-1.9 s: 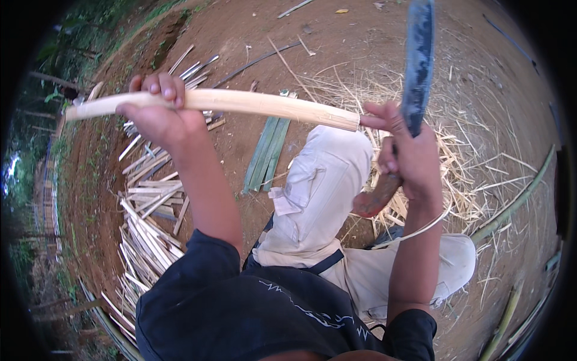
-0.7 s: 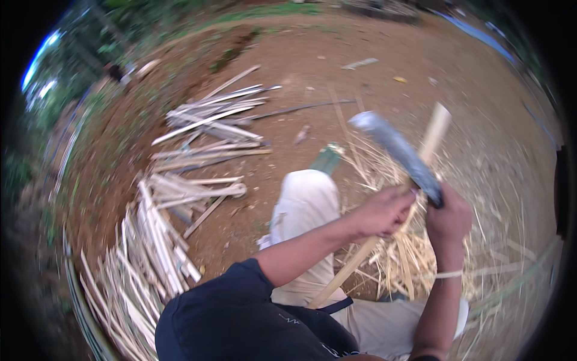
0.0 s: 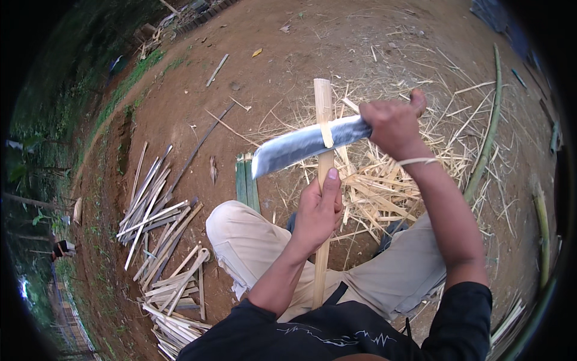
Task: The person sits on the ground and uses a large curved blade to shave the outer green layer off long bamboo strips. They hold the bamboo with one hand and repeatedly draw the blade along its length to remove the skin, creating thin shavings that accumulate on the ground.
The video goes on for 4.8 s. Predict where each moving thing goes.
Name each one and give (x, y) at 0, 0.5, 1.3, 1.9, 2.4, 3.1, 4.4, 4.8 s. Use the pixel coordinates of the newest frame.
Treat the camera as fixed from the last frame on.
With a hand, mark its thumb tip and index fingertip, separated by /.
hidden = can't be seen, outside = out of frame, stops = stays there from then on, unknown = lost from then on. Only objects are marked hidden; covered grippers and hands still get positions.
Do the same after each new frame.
machete with curved wooden handle: (335, 134) (310, 125) (321, 145) (308, 184) (437, 65) (359, 111) (350, 117) (370, 103)
pale flat bamboo strip: (325, 185) (320, 179) (328, 186) (323, 194) (318, 195) (335, 199) (319, 200) (334, 188)
left hand: (332, 170)/(335, 196) (313, 167)/(337, 179) (328, 174)/(341, 191) (319, 181)/(332, 198) (316, 201)/(334, 212) (327, 210)/(349, 208) (266, 67)/(262, 65) (287, 132)/(293, 144)
right hand: (372, 109)/(377, 115) (368, 125)/(370, 124) (368, 123)/(372, 125) (345, 174)/(348, 173) (423, 84)/(426, 87) (327, 121)/(338, 133) (322, 147)/(331, 148) (343, 117)/(348, 124)

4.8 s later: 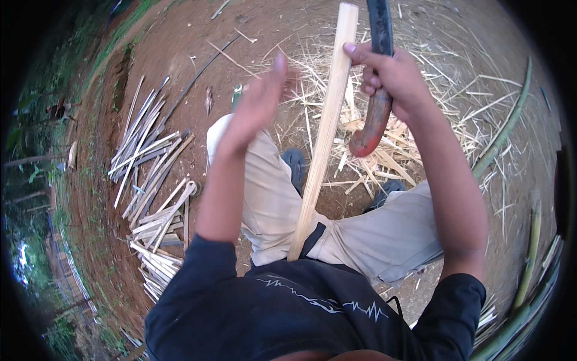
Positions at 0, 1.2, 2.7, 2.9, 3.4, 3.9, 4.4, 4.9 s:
machete with curved wooden handle: (382, 41) (288, 118) (308, 107) (399, 31) (309, 86) (335, 57) (426, 35) (357, 25)
pale flat bamboo strip: (327, 126) (313, 72) (324, 69) (328, 92) (309, 61) (332, 81) (272, 96) (303, 85)
left hand: (279, 57)/(288, 75) (315, 120)/(322, 133) (323, 111)/(331, 125) (317, 135)/(324, 153) (306, 108)/(323, 117) (323, 122)/(334, 137) (257, 155)/(272, 169) (288, 146)/(298, 160)
right hand: (348, 48)/(353, 58) (334, 98)/(342, 102) (351, 85)/(357, 90) (424, 59)/(422, 60) (361, 93)/(361, 91) (376, 76)/(376, 78) (413, 55)/(419, 61) (321, 54)/(331, 66)

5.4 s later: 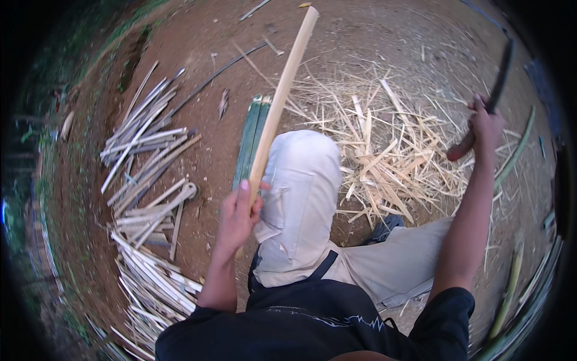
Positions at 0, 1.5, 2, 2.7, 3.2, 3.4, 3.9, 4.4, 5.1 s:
machete with curved wooden handle: (495, 95) (500, 188) (420, 202) (411, 240) (425, 223) (432, 219) (473, 207) (414, 190) (344, 168)
pale flat bamboo strip: (274, 116) (241, 135) stops
rough split bamboo strip: (395, 100) (395, 100) (395, 100) (394, 120) (431, 84) (440, 71) (343, 114) (309, 121) (309, 116)
left hand: (252, 180)/(268, 187) (228, 162)/(213, 160) (301, 120)/(297, 120) (391, 102)/(375, 97) (434, 83)/(432, 83) (446, 80)/(443, 81) (343, 92)/(347, 99) (274, 50)/(285, 76) (288, 58)/(298, 74)
right hand: (477, 97)/(476, 97) (486, 197)/(486, 202) (417, 206)/(417, 213) (409, 244)/(407, 249) (421, 227)/(420, 231) (427, 224)/(426, 227) (469, 213)/(471, 217) (418, 209)/(414, 206) (342, 179)/(347, 181)

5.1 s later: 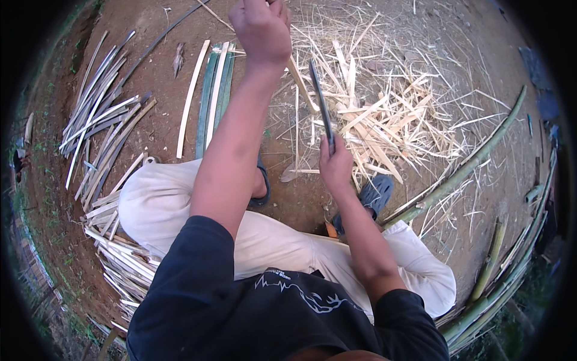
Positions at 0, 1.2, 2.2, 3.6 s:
machete with curved wooden handle: (327, 125) (327, 138) (351, 154) (342, 162)
rough split bamboo strip: (288, 61) (284, 58) (367, 99) (362, 87)
left hand: outside/(271, 4) outside/(248, 7) (370, 10)/(374, 50) outside/(337, 32)
right hand: (326, 137)/(331, 140) (328, 151)/(329, 153) (348, 166)/(345, 179) (336, 167)/(335, 178)

